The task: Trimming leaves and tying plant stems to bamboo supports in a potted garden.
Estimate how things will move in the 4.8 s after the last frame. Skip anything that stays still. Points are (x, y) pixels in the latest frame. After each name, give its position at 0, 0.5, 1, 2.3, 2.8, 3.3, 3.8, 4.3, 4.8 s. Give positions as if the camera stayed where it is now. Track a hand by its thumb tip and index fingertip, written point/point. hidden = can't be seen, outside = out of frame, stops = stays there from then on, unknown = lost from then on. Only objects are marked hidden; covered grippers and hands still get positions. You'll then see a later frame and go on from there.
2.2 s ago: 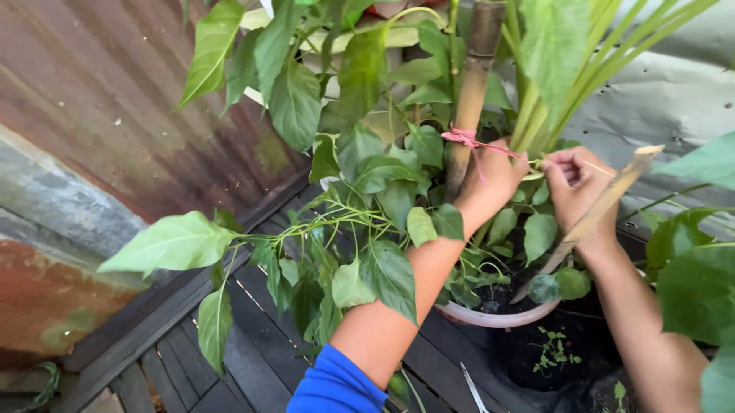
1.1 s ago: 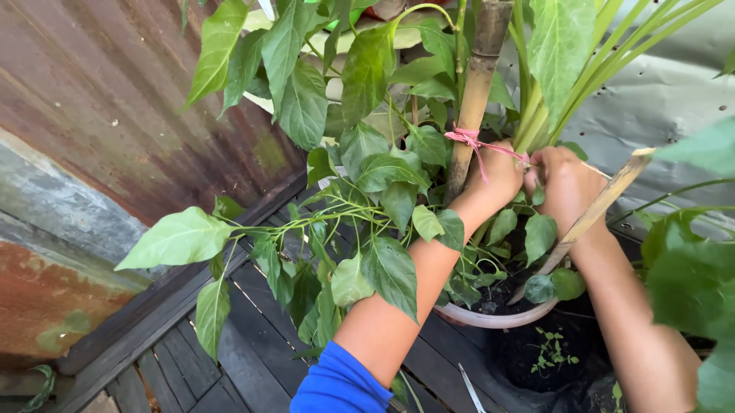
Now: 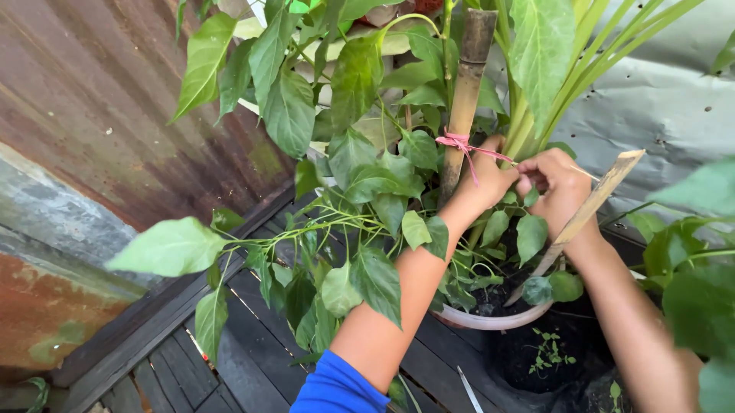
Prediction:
thin yellow-green tie string: (518, 164) (519, 160) (518, 158) (531, 161) (542, 157) (528, 169) stops
left hand: (520, 169)/(510, 145) (518, 160)/(505, 139) (514, 160)/(502, 132) (520, 177)/(510, 151) (517, 165)/(522, 158) (517, 171)/(527, 146) (518, 167)/(514, 166) (520, 161)/(512, 177) (513, 167)/(511, 166)
right hand: (533, 190)/(527, 166) (536, 185)/(528, 172) (521, 172)/(520, 160) (543, 151)/(539, 150) (536, 160)/(533, 157) (531, 184)/(530, 179) (515, 209)/(510, 196) (516, 189)/(513, 186) (518, 199)/(517, 193)

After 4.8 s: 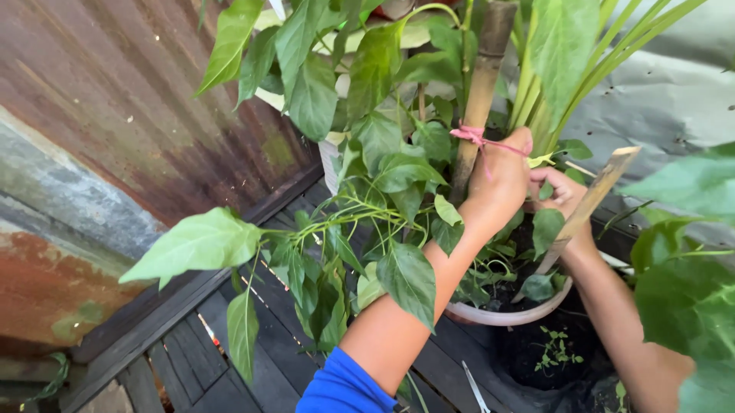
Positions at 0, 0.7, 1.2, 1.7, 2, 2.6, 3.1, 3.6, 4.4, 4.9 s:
thin yellow-green tie string: (541, 159) (546, 167) (555, 168) (543, 171) (545, 171) (545, 165) (541, 163) (539, 159) stops
left hand: (522, 158)/(520, 157) (536, 170)/(538, 168) (532, 173)/(537, 157) (524, 169)/(523, 165) (527, 177)/(527, 164) (520, 167)/(520, 163) (529, 170)/(523, 158) (517, 167)/(517, 162) (515, 165)/(515, 149) (521, 160)/(525, 146)
right hand: (526, 192)/(524, 185) (530, 176)/(523, 174) (533, 177)/(527, 174) (518, 196)/(521, 182) (524, 183)/(519, 180) (537, 192)/(524, 182) (545, 194)/(529, 174) (541, 166)/(527, 168) (499, 188)/(498, 174) (520, 166)/(509, 162)

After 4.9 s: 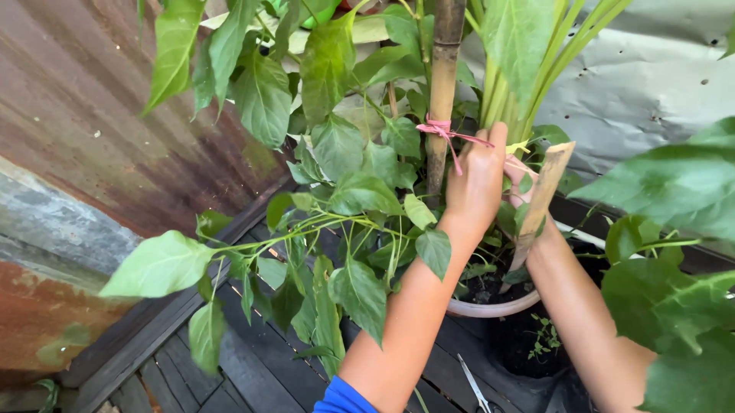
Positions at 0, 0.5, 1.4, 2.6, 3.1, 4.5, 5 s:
thin yellow-green tie string: (517, 147) (509, 148) (526, 145) (528, 148) (529, 148) (535, 147) (525, 148)
left hand: (495, 154)/(498, 139) (484, 153)/(483, 147) (503, 155)/(501, 152) (509, 162)/(506, 161) (503, 163)/(504, 153) (509, 160)/(508, 148) (507, 158)/(498, 140)
right hand: (498, 159)/(485, 155) (506, 161)/(511, 154) (517, 158)/(519, 156) (513, 161)/(520, 165) (519, 168)/(521, 162) (522, 166)/(526, 155) (514, 165)/(516, 158)

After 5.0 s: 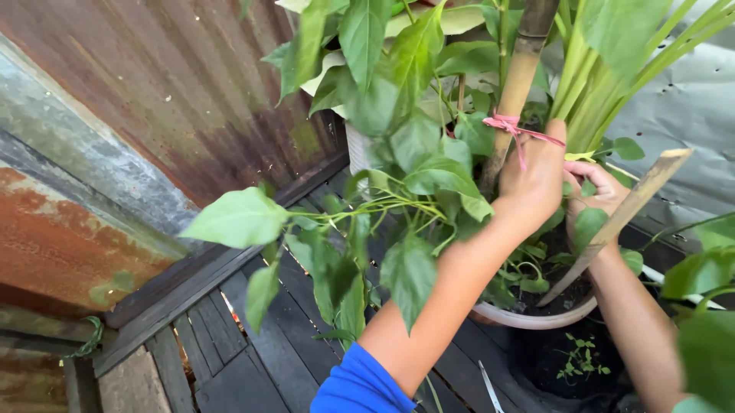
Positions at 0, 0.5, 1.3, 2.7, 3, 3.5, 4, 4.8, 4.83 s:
thin yellow-green tie string: (580, 156) (580, 156) (582, 149) (563, 143) (565, 146) (570, 137) (558, 135) (580, 131) (583, 133)
left hand: (560, 163)/(555, 143) (560, 164)/(548, 128) (565, 156)/(550, 128) (546, 147)/(539, 136) (547, 144)/(537, 129) (546, 140)/(534, 119) (544, 136)/(536, 121) (558, 151)/(558, 130) (559, 155)/(562, 131)
right hand: (562, 172)/(565, 166) (556, 182)/(559, 169) (556, 165)/(549, 152) (552, 150)/(543, 157) (555, 152)/(542, 153) (560, 147)/(562, 142) (562, 142)/(565, 141) (599, 125)/(604, 123) (599, 128)/(605, 123)

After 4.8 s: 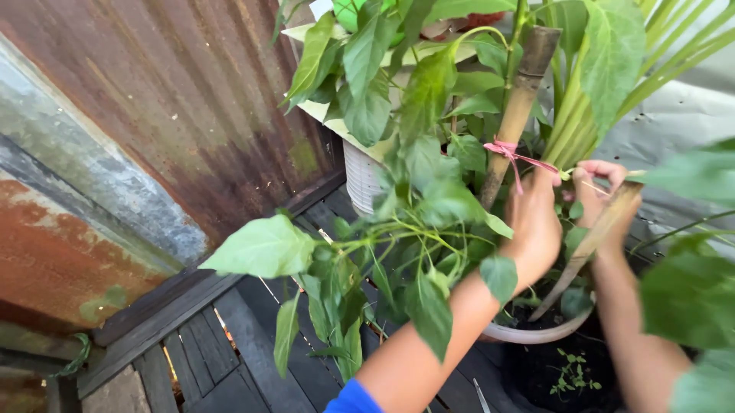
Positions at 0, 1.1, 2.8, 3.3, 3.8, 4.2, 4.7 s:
black-handled scissors: (482, 399) hidden hidden (668, 105) outside outside outside
left hand: (547, 193)/(549, 172) (469, 312)/(465, 313) outside (634, 84)/(578, 56) (667, 17)/outside (638, 41)/(590, 22) (605, 60)/(568, 53)
right hand: (581, 171)/(586, 167) outside/(464, 406) unknown

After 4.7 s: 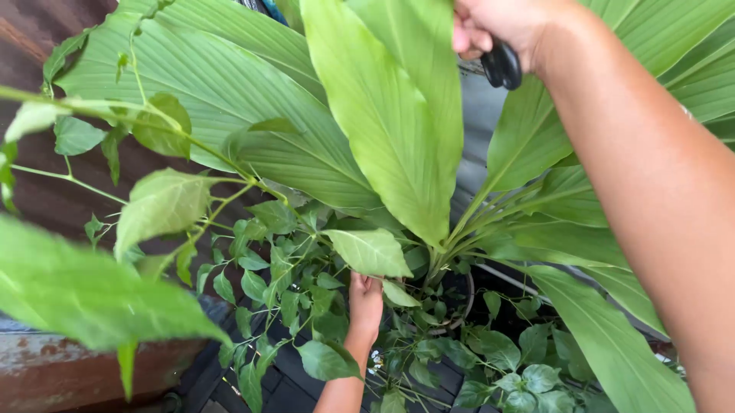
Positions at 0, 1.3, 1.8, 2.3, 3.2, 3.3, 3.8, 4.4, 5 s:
black-handled scissors: (500, 60) (392, 7) (455, 49) (467, 82) outside outside (462, 398) hidden hidden
left hand: (380, 273)/(370, 257) (369, 272)/(348, 255) (369, 269)/(349, 251) (373, 270)/(368, 255) (421, 282)/(421, 278) (448, 300)/(450, 298) (443, 243)/(428, 232) (438, 236)/(413, 216) (442, 236)/(435, 216)
right hand: outside/(457, 28) (362, 58)/(348, 23) outside outside outside outside (445, 405)/(434, 388) (456, 255)/(470, 250) (438, 244)/(456, 235)

